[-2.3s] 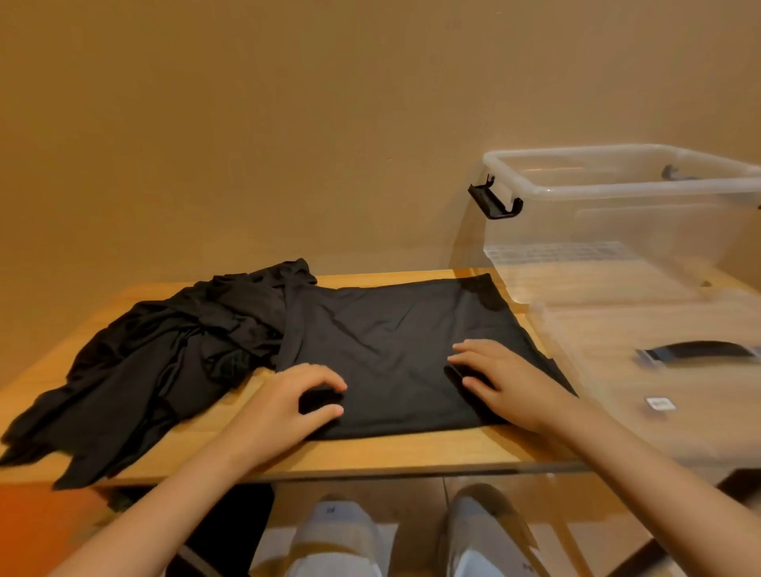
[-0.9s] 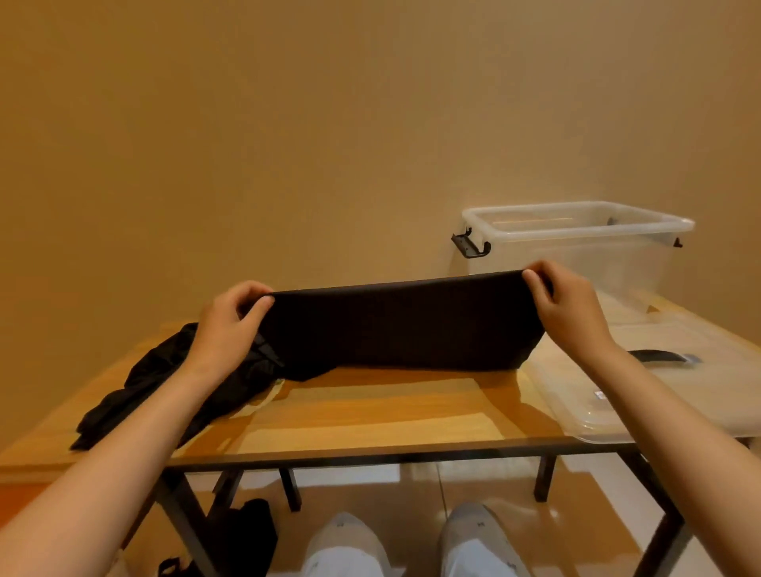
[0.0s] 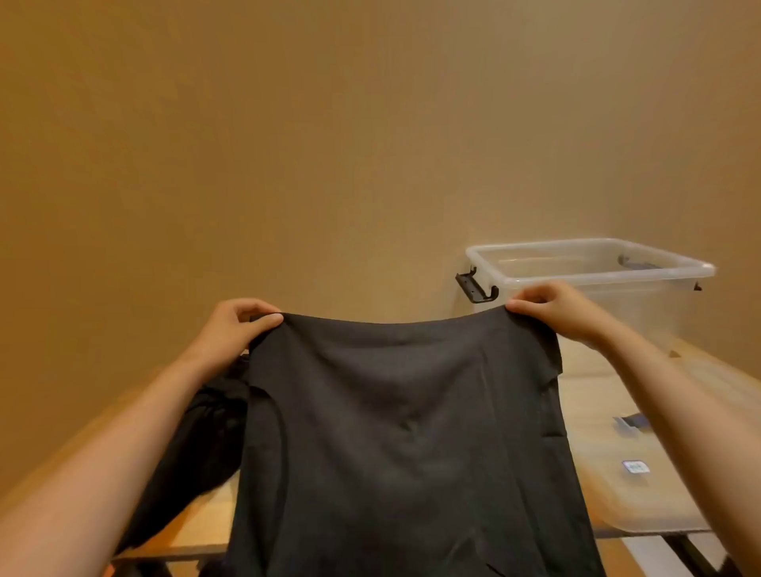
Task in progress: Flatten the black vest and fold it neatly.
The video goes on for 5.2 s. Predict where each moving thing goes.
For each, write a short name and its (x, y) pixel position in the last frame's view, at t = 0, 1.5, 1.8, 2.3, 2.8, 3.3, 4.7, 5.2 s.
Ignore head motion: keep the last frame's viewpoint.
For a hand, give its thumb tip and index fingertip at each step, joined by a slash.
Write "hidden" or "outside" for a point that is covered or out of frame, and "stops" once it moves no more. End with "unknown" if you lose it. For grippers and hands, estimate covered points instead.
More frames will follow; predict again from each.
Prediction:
black vest: (407, 440) (391, 425) (401, 415) (401, 429) (405, 455) (415, 459) (417, 459) (411, 455)
left hand: (281, 317)/(285, 318) (360, 401)/(365, 381) (385, 473)/(389, 423) (359, 537)/(346, 449) (316, 559)/(328, 488) (285, 533)/(320, 501) (319, 416)/(320, 418) (331, 403)/(327, 381)
right hand: (505, 302)/(503, 316) (417, 404)/(412, 382) (418, 456)/(410, 414) (462, 517)/(457, 441) (514, 549)/(498, 474) (565, 532)/(525, 495) (512, 401)/(499, 398) (493, 402)/(486, 380)

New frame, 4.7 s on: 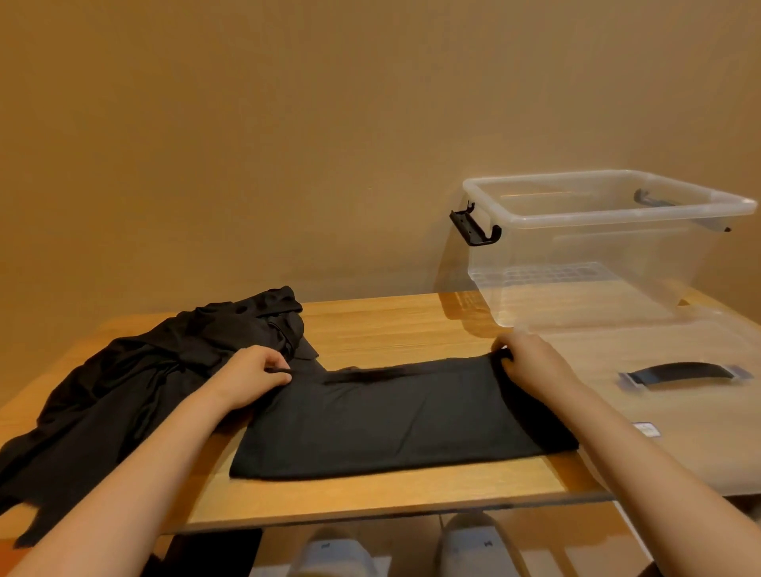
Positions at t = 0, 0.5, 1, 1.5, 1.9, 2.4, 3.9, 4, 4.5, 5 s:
black vest: (402, 419) (396, 417) (396, 416) (395, 427) (412, 445) (408, 446) (500, 427) (485, 434) (421, 428) (414, 427)
left hand: (292, 376)/(294, 378) (305, 363)/(299, 337) (385, 433)/(377, 378) (534, 497)/(505, 408) (572, 550)/(530, 438) (527, 405)/(535, 364) (563, 317)/(580, 326) (534, 313)/(554, 327) (377, 360)/(398, 368) (333, 377)/(358, 382)
right hand: (508, 356)/(494, 352) (489, 359)/(481, 334) (404, 418)/(404, 375) (529, 422)/(526, 379) (582, 496)/(587, 503) (583, 484)/(612, 499) (660, 395)/(678, 366) (635, 392)/(653, 365) (415, 441)/(411, 406) (371, 473)/(365, 447)

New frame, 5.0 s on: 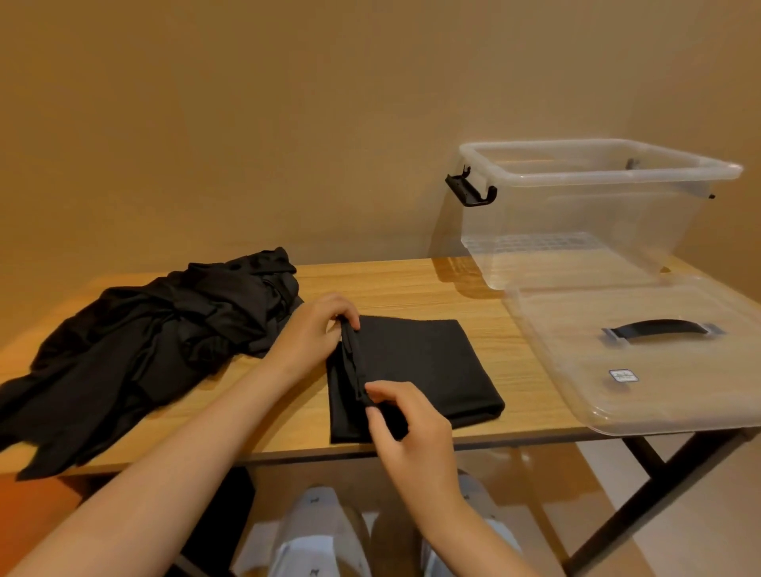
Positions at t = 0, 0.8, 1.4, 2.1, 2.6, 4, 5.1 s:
black vest: (410, 371) (400, 376) (416, 364) (407, 373) (410, 386) (395, 373) (415, 328)
left hand: (331, 327)/(355, 332) (389, 369)/(386, 343) (425, 359)/(433, 318) (378, 455)/(399, 400) (364, 412)/(386, 399) (390, 355)/(389, 322) (389, 307)/(391, 302)
right hand: (369, 408)/(364, 385) (423, 390)/(421, 365) (437, 370)/(431, 331) (443, 450)/(425, 387) (468, 416)/(456, 412) (402, 355)/(399, 324) (439, 297)/(439, 294)

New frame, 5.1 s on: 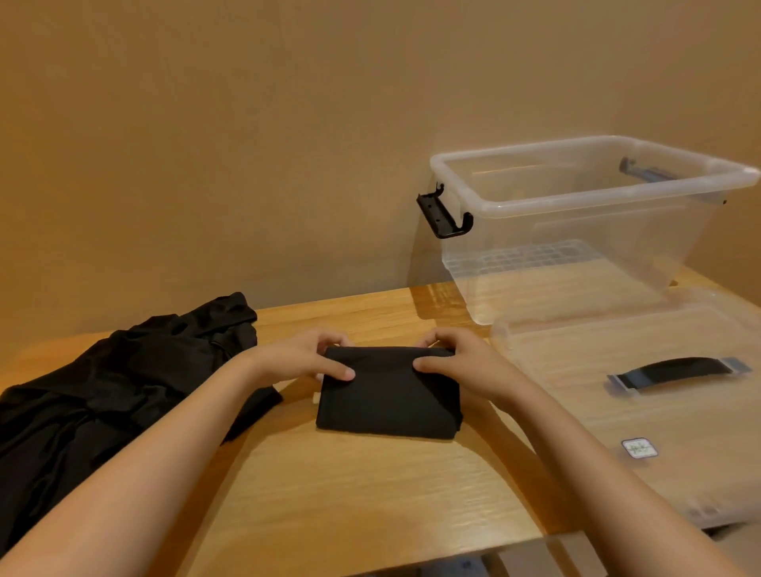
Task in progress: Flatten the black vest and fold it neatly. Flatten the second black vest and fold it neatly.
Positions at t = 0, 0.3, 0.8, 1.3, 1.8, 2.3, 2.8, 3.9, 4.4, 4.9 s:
black vest: (389, 390) (419, 276) (411, 306) (431, 299) (433, 311) stops
black vest: (137, 381) (137, 381) (137, 381) (137, 381) (137, 381) (200, 383) (195, 371) (330, 317) (315, 348) (311, 330)
left hand: (355, 373)/(356, 366) (389, 268)/(400, 263) (392, 305)/(393, 289) (410, 303)/(412, 281) (337, 327)/(338, 300) (151, 392)/(154, 353) (89, 296)/(90, 306) (197, 201)/(209, 217) (230, 290)/(234, 276) (175, 235)/(200, 252)
right hand: (411, 359)/(412, 354) (441, 290)/(436, 272) (409, 330)/(408, 305) (413, 335)/(420, 307) (339, 357)/(334, 323) (205, 396)/(210, 354) (183, 315)/(179, 326) (361, 183)/(356, 192) (281, 243)/(273, 250) (344, 164)/(332, 189)

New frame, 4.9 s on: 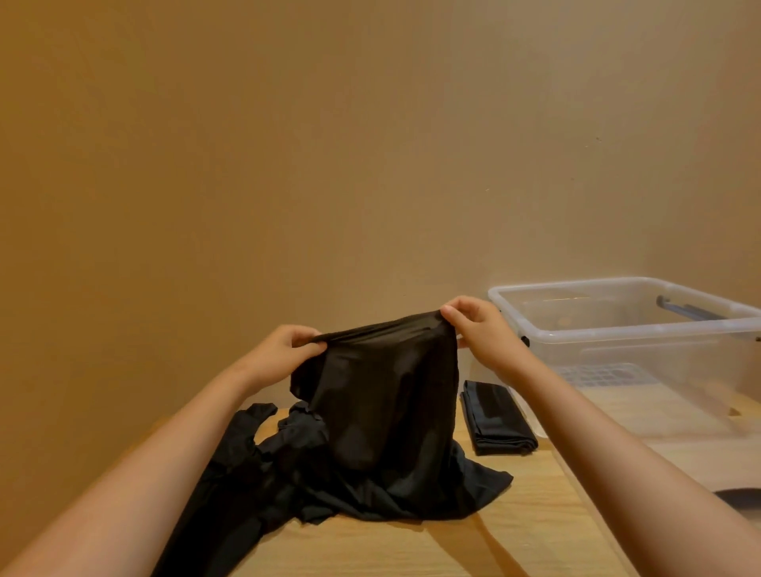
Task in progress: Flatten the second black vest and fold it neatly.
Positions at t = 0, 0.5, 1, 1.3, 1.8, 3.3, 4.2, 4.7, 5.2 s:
black vest: (386, 428) (392, 402) (423, 394) (433, 437) (434, 464) (416, 450) (425, 440) (422, 438) (414, 421)
left hand: (324, 343)/(336, 356) (318, 272)/(319, 290) (331, 276)/(331, 263) (399, 277)/(401, 304) (397, 385)/(398, 365) (330, 346)/(328, 354) (297, 344)/(307, 321) (321, 313)/(320, 324) (318, 275)/(301, 270)
right hand: (442, 305)/(434, 320) (476, 263)/(464, 280) (517, 226)/(501, 241) (426, 296)/(419, 285) (403, 297)/(402, 311) (460, 300)/(456, 299) (504, 256)/(500, 253) (503, 263)/(500, 257) (477, 254)/(466, 243)

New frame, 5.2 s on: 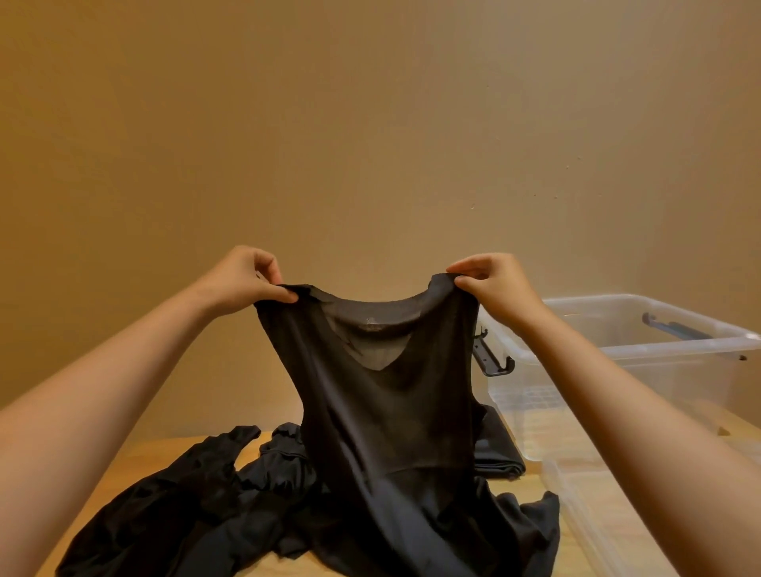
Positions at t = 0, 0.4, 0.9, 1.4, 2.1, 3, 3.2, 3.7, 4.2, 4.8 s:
black vest: (398, 446) (393, 386) (414, 308) (412, 147) (401, 223) hidden hidden (387, 366) (387, 460) (387, 489)
left hand: (296, 298)/(279, 293) (281, 219)/(269, 213) (249, 63)/(243, 70) outside outside unknown
right hand: (457, 275)/(447, 265) (475, 221)/(463, 219) (509, 47)/(504, 43) outside outside unknown

